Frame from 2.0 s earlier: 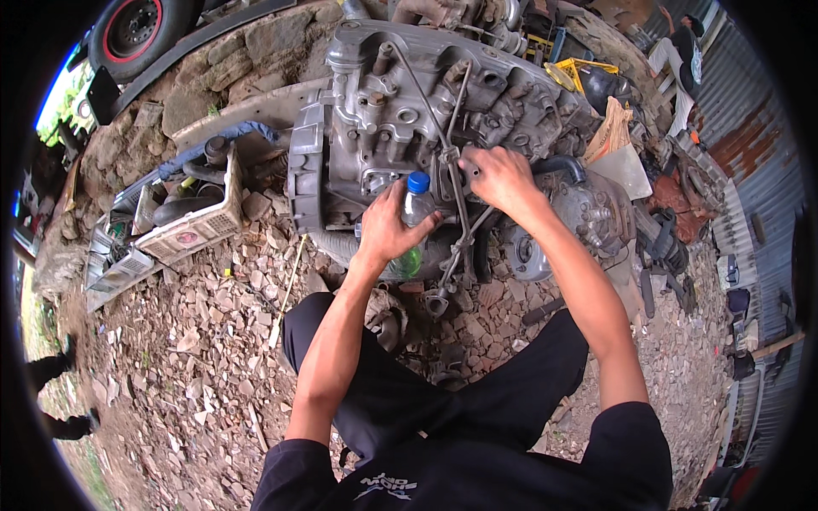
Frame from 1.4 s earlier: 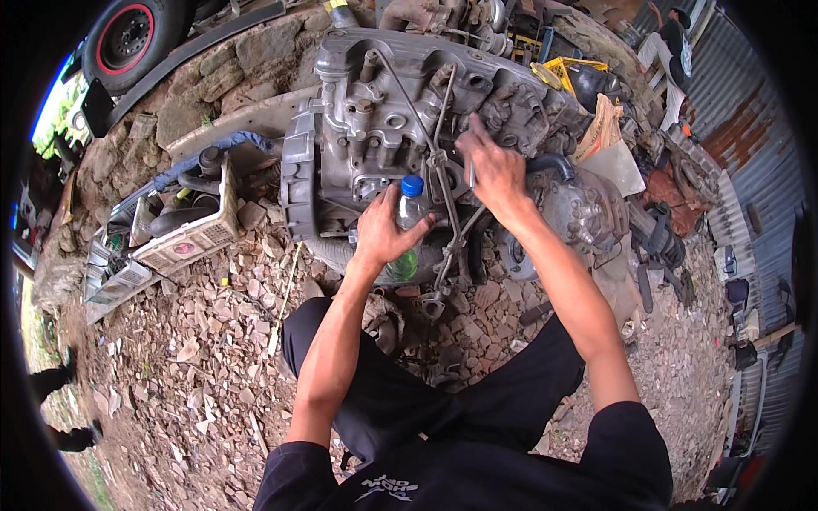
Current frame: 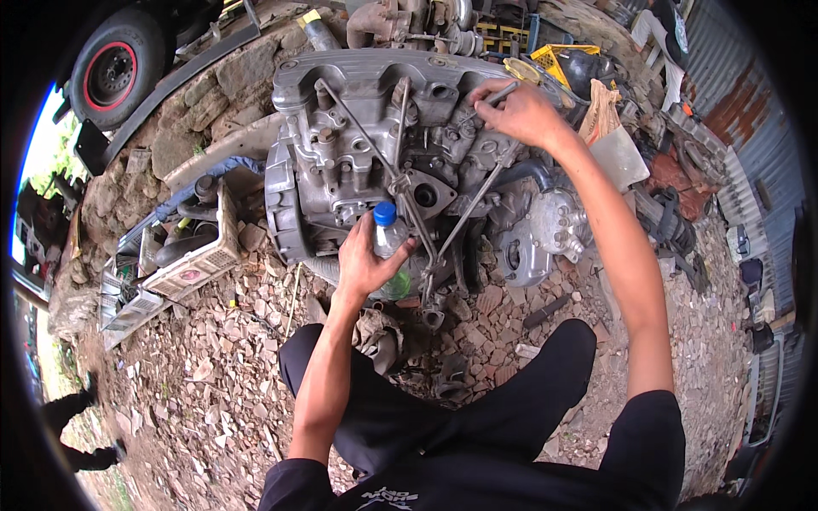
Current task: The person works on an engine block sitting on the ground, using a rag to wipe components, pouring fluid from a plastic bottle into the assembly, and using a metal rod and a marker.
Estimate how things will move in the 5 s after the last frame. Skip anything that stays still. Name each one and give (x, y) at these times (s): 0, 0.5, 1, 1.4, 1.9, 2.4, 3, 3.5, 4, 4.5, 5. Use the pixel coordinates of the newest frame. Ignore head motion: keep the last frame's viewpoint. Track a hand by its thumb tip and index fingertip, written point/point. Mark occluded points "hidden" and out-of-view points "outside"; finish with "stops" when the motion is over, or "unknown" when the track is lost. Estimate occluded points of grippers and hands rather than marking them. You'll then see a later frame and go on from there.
clear plastic bottle with blue cap: (389, 252) (403, 259) (459, 283) (467, 297) (452, 315) (454, 317) (454, 315) (460, 316) (444, 326) (431, 349) (434, 345)
short metal rod tool: (500, 95) (481, 116) (482, 130) (481, 118) (484, 104) (483, 112) (478, 116) (465, 161) (497, 221) (450, 344) (450, 343)
left hand: (411, 243)/(382, 215) (399, 263)/(367, 233) (421, 240)/(411, 234) (445, 221)/(440, 235) (455, 228)/(447, 238) (457, 225)/(450, 235) (456, 226)/(449, 235) (456, 225)/(449, 236) (426, 267)/(415, 249) (428, 325)/(418, 324) (373, 336)/(375, 340)
right hand: (475, 106)/(477, 105) (463, 122)/(462, 118) (464, 130)/(461, 126) (465, 117)/(463, 117) (465, 109)/(467, 112) (466, 108)/(471, 108) (461, 114)/(468, 119) (448, 153)/(450, 148) (460, 200)/(448, 180) (436, 351)/(437, 325) (430, 354)/(434, 326)

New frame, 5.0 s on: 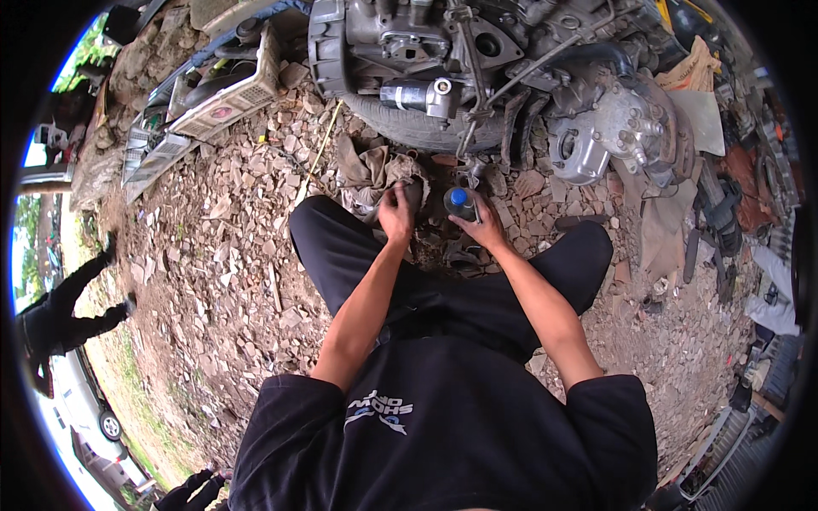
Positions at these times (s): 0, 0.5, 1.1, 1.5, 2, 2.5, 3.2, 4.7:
clear plastic bottle with blue cap: (460, 204) (447, 204) (467, 203) (464, 206) (475, 235) stops
short metal rod tool: (477, 212) (464, 211) (482, 206) (495, 203) (513, 198) (554, 160) (445, 101) (423, 113)
dirty off-white rag: (378, 181) (379, 193) (390, 184) (391, 186) (381, 183) (335, 138) (410, 189) (464, 188)
left hand: (399, 182)/(401, 188) (351, 231)/(342, 227) (387, 215)/(376, 214) (395, 212)/(388, 205) (350, 151)/(339, 142) (217, 90)/(217, 88) (400, 115)/(415, 133) (402, 105)/(438, 122)
right hand: (454, 217)/(466, 189) (438, 218)/(454, 191) (449, 211)/(475, 180) (455, 205)/(476, 179) (505, 179)/(503, 168) (580, 173)/(549, 139) (443, 104)/(431, 106) (521, 180)/(513, 180)

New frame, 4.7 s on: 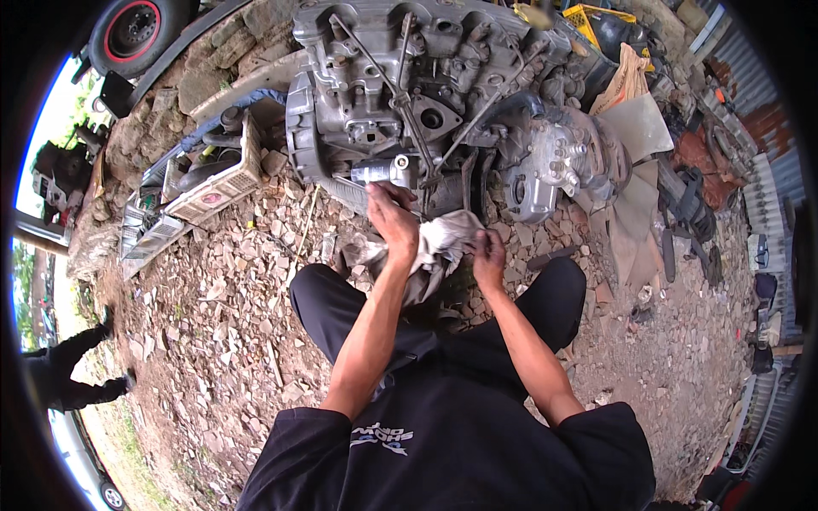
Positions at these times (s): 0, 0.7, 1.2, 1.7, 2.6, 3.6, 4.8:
short metal rod tool: (383, 189) (390, 169) (464, 210) (460, 224) (419, 165) (335, 119) (366, 90)
dirty off-white rag: (432, 249) (462, 218) (489, 213) (488, 241) (450, 213) (452, 193) (455, 195)
left hand: (366, 185)/(398, 195) (411, 158)/(404, 163) (469, 218)/(462, 199) (465, 239)/(459, 235) (436, 164)/(428, 163) (347, 108)/(352, 114) (386, 89)/(354, 98)
right hand: (481, 231)/(475, 233) (519, 151)/(505, 154) (552, 165)/(539, 163) (502, 217)/(507, 211) (456, 133)/(452, 121) (411, 107)/(425, 96) (422, 102)/(444, 74)

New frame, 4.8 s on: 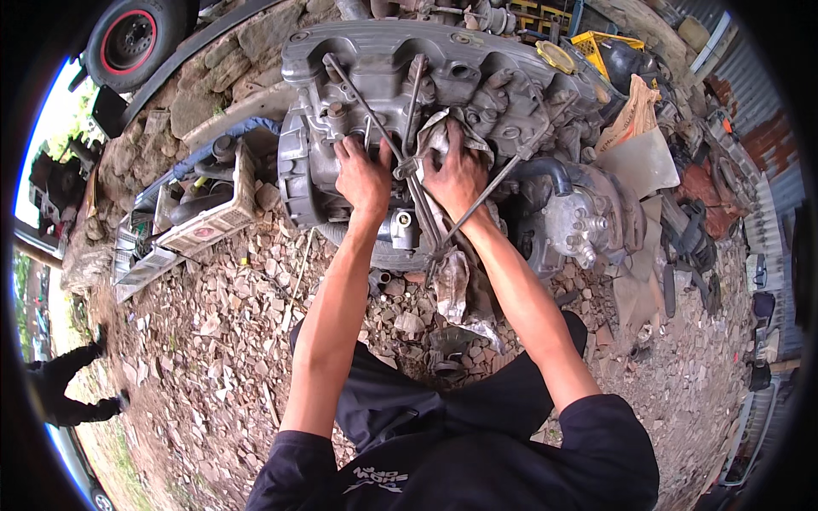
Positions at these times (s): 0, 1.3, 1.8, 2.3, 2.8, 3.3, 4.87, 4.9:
right hand: (429, 152)/(455, 120) (419, 161)/(426, 120) (428, 168)/(459, 136) (431, 172)/(434, 127) (426, 167)/(440, 136) (433, 178)/(446, 148) (432, 169)/(444, 160) (433, 168)/(443, 161)

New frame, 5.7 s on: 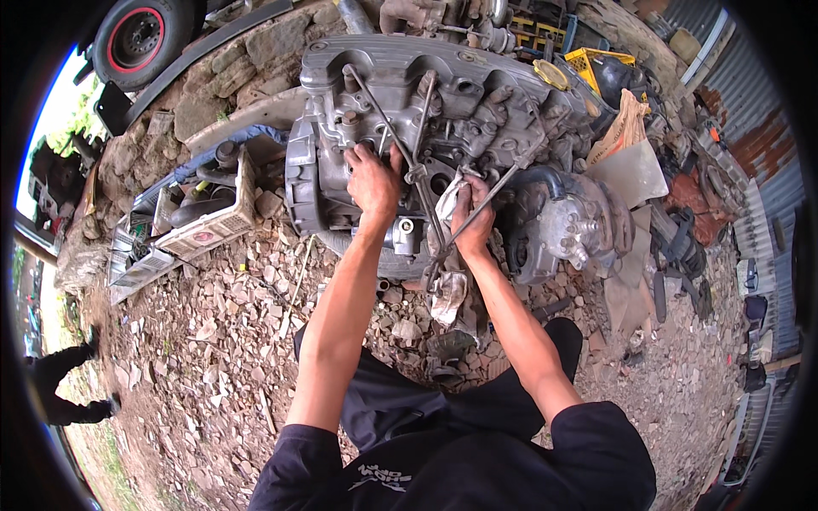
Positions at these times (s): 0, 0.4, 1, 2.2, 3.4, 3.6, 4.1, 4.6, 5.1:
dirty off-white rag: (451, 258) (452, 264) (451, 267) (453, 259) (454, 270) (457, 274) (460, 276) (455, 268) (454, 261)
right hand: (467, 186)/(470, 177) (439, 176)/(450, 160) (441, 180)/(457, 164) (448, 156)/(452, 151) (432, 185)/(453, 163) (421, 179)/(437, 153) (426, 179)/(439, 155) (463, 189)/(466, 175) (479, 185)/(487, 180)

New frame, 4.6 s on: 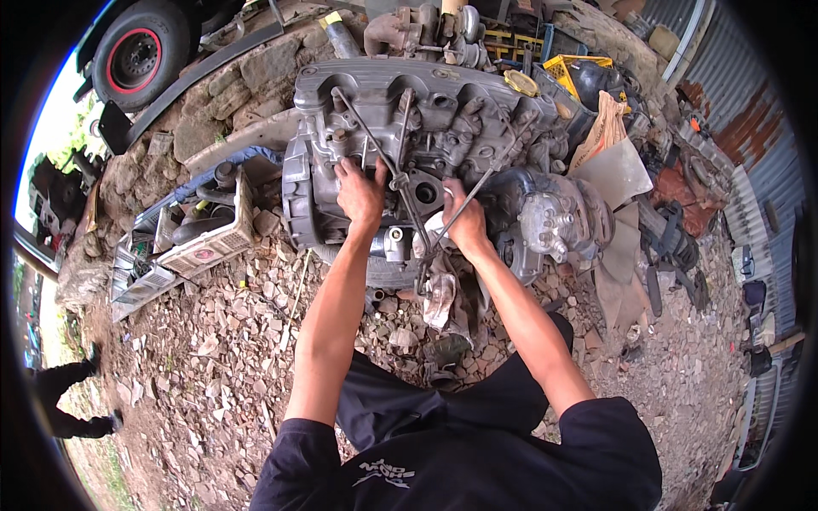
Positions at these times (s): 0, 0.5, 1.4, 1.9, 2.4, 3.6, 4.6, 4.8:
right hand: (446, 197)/(448, 185) (461, 192)/(467, 187) (446, 188)/(448, 192) (417, 178)/(423, 153) (411, 183)/(410, 170) (431, 196)/(440, 182) (453, 179)/(457, 176) (418, 180)/(420, 172)

